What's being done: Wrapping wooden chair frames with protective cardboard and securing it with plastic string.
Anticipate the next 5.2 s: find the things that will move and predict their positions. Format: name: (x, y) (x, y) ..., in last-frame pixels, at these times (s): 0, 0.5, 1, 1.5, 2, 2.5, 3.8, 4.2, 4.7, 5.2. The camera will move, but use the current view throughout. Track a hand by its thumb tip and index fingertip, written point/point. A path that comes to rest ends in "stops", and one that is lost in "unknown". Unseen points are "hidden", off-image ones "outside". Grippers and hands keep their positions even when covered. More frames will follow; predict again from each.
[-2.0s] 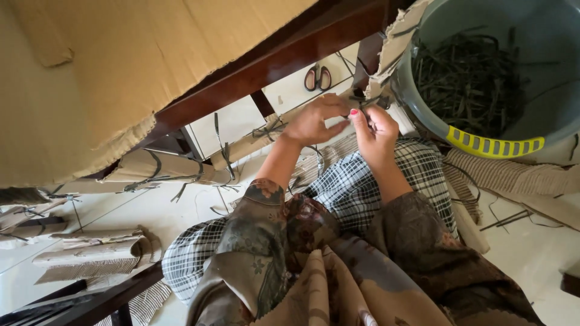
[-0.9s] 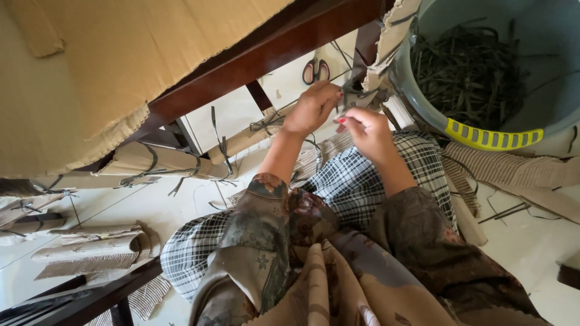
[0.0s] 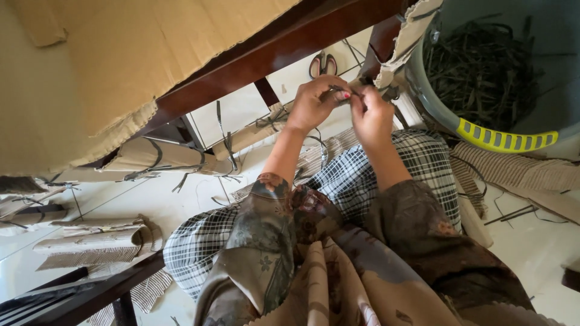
left hand: (348, 92)/(350, 89) (339, 83)/(344, 78) (342, 82)/(341, 81) (338, 71)/(334, 69) (337, 75)/(328, 81) (346, 96)/(351, 89) (340, 104)/(342, 75) (342, 98)/(339, 72) (340, 93)/(338, 73) (342, 95)/(347, 90)
right hand: (350, 97)/(354, 93) (350, 121)/(356, 120) (366, 108)/(373, 123) (359, 99)/(361, 113) (347, 108)/(349, 117) (346, 108)/(350, 117) (353, 91)/(355, 87) (349, 98)/(348, 93) (352, 98)/(353, 90) (355, 97)/(359, 91)

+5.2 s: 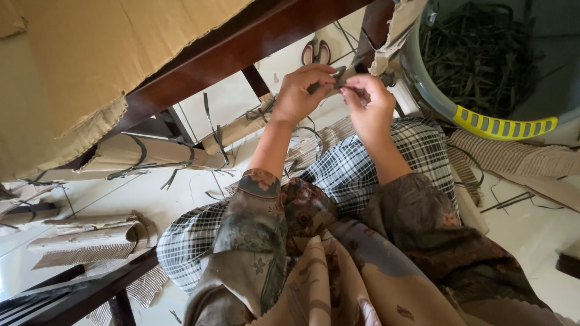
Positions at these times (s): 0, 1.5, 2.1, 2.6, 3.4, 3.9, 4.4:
dark wooden chair partly wrapped in cardboard: (230, 53) (230, 53) (230, 53) (231, 55) (212, 52) (210, 53) (196, 38)
left hand: (333, 85)/(337, 81) (281, 184)/(268, 166) (233, 174)/(179, 167) (241, 159)/(188, 151) (210, 151)/(156, 145) (167, 149)/(117, 140) (166, 148)/(127, 138)
right hand: (346, 87)/(350, 82) (281, 156)/(280, 132) (364, 92)/(391, 77) (346, 84)/(379, 49) (336, 117)/(345, 97) (335, 111)/(348, 93) (329, 72)/(362, 53)

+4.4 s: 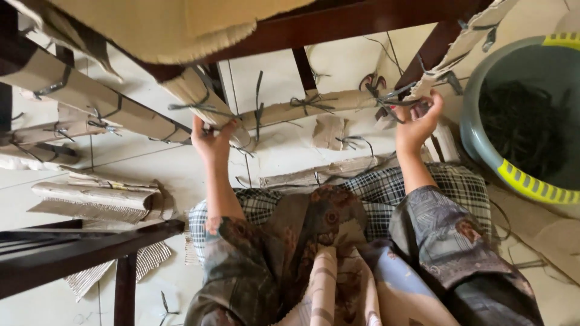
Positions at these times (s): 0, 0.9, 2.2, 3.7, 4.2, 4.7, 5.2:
dark wooden chair partly wrapped in cardboard: (297, 38) (300, 43) (354, 23) (404, 12) (402, 24) (356, 28) (305, 28)
small cardboard scrap: (328, 131) (326, 135) hidden (360, 112) stops
left hand: (237, 124)/(208, 104) (253, 134)/(228, 121) (390, 139)/(372, 95) (298, 58)/(273, 26) (298, 60)/(286, 34) (275, 95)/(252, 75) (276, 129)/(249, 116)
right hand: (396, 101)/(433, 92) (339, 141)/(344, 135) (325, 123)/(343, 110) (438, 111)/(481, 118) (410, 116)/(441, 106) (395, 107)/(435, 91) (381, 82)/(413, 63)

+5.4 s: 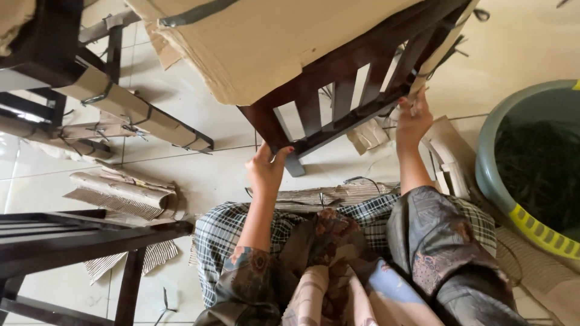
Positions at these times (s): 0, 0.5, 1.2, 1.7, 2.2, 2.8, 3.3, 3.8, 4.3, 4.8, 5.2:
dark wooden chair partly wrapped in cardboard: (322, 59) (321, 56) (351, 46) (345, 87) stops
long corrugated cardboard sheet: (328, 196) (328, 196) (328, 196) (328, 196) (364, 186) (344, 167) (345, 147) (372, 179) (356, 186) (369, 147) (408, 120)
black plastic string: hidden hidden hidden (371, 176) (381, 178) (364, 158) (369, 171) (346, 167) (277, 180) (274, 175) (274, 175)
left hand: (294, 149)/(281, 141) (323, 141)/(295, 121) (366, 135)/(349, 115) (365, 179)/(364, 150) (367, 208)/(379, 199) (366, 217)/(370, 206) (360, 193)/(348, 180) (341, 176)/(327, 169) (301, 174)/(298, 171) (335, 184)/(312, 147) (354, 172)/(359, 160)
right hand: (402, 100)/(427, 87) (315, 159)/(329, 136) (355, 147)/(372, 123) (380, 181)/(388, 165) (409, 182)/(407, 174) (379, 164)/(378, 158) (385, 158)/(384, 155) (404, 152)/(399, 147) (382, 157)/(376, 152) (397, 125)/(396, 124) (407, 134)/(407, 129)

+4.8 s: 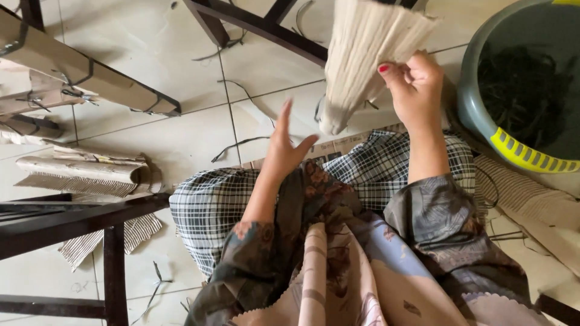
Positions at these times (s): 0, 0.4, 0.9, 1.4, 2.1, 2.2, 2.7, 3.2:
long corrugated cardboard sheet: (367, 56) (382, 68) (381, 60) (319, 94) (374, 56) (377, 57) (382, 52) (375, 49)
short black plastic string: (318, 110) (318, 110) (318, 110) (318, 110) (318, 110) (318, 110) (307, 141) (336, 114)
left hand: (317, 138)/(290, 100) (336, 125)/(340, 111) (336, 133)/(319, 87) (347, 103)/(342, 100) (318, 122)/(315, 112) (314, 136)/(307, 112) (299, 150)/(290, 147) (327, 124)/(333, 120)
right hand: (381, 62)/(380, 61) (392, 73)/(391, 66) (391, 65)/(391, 55) (346, 100)/(352, 90) (371, 82)/(384, 94) (375, 82)/(386, 93) (378, 85)/(387, 93) (373, 88)/(391, 79)

